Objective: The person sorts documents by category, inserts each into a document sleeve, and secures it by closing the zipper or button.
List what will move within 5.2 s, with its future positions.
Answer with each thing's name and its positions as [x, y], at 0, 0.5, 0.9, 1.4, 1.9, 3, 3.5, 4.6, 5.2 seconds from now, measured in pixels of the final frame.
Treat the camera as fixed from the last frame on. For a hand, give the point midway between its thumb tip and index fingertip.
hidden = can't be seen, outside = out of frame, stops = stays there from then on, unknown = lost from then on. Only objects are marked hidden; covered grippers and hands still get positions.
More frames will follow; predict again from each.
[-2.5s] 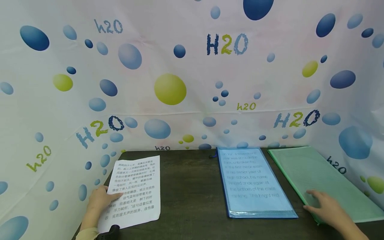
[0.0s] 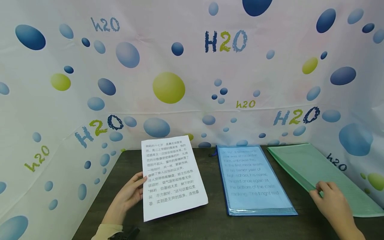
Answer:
white sheet with Chinese text: [172, 177] [187, 179] [202, 180] [218, 175] [233, 173] [265, 180] [269, 174] [273, 173] [275, 175]
left hand: [146, 175] [161, 178] [175, 177] [191, 172] [207, 169] [238, 172] [241, 168] [248, 168] [250, 169]

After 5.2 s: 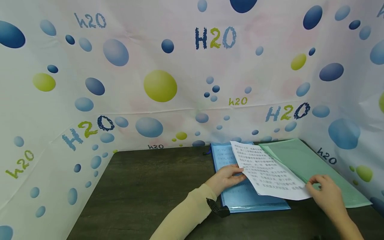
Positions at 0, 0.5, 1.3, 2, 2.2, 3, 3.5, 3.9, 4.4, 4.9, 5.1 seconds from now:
white sheet with Chinese text: [268, 171] [268, 170] [274, 174] [282, 172] [285, 171] [292, 168] [292, 168] [295, 168] [300, 167] stops
left hand: [244, 166] [246, 168] [255, 172] [260, 171] [262, 170] [273, 170] [276, 176] [279, 175] [283, 173] stops

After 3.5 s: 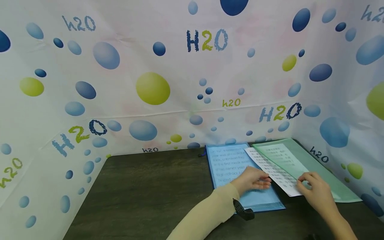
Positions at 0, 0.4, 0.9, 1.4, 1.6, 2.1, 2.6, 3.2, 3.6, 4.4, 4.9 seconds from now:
white sheet with Chinese text: [286, 168] [288, 168] [293, 167] [294, 166] stops
left hand: [270, 176] [273, 175] [277, 173] [278, 173] [279, 173] [283, 174] [280, 176] [271, 175] [276, 182] [295, 192] [300, 199]

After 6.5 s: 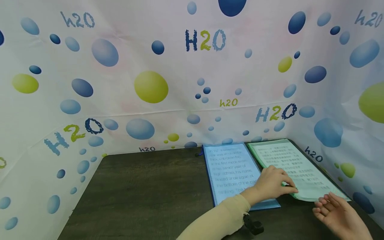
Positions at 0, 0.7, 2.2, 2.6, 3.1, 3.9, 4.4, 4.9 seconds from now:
left hand: [297, 192] [298, 187] [271, 173] [269, 165] [264, 156] [254, 148] [249, 143] [244, 143]
right hand: [330, 193] [299, 193] unknown

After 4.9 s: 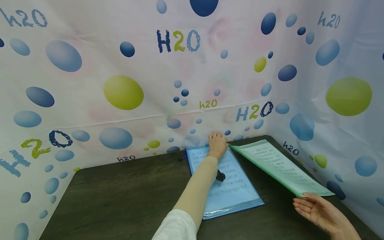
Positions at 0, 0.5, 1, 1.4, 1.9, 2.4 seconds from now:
left hand: [227, 143] [220, 142] [226, 145] [232, 149] [230, 149] [221, 152]
right hand: [303, 195] [305, 195] [302, 195] [299, 195] [286, 194] [279, 196]

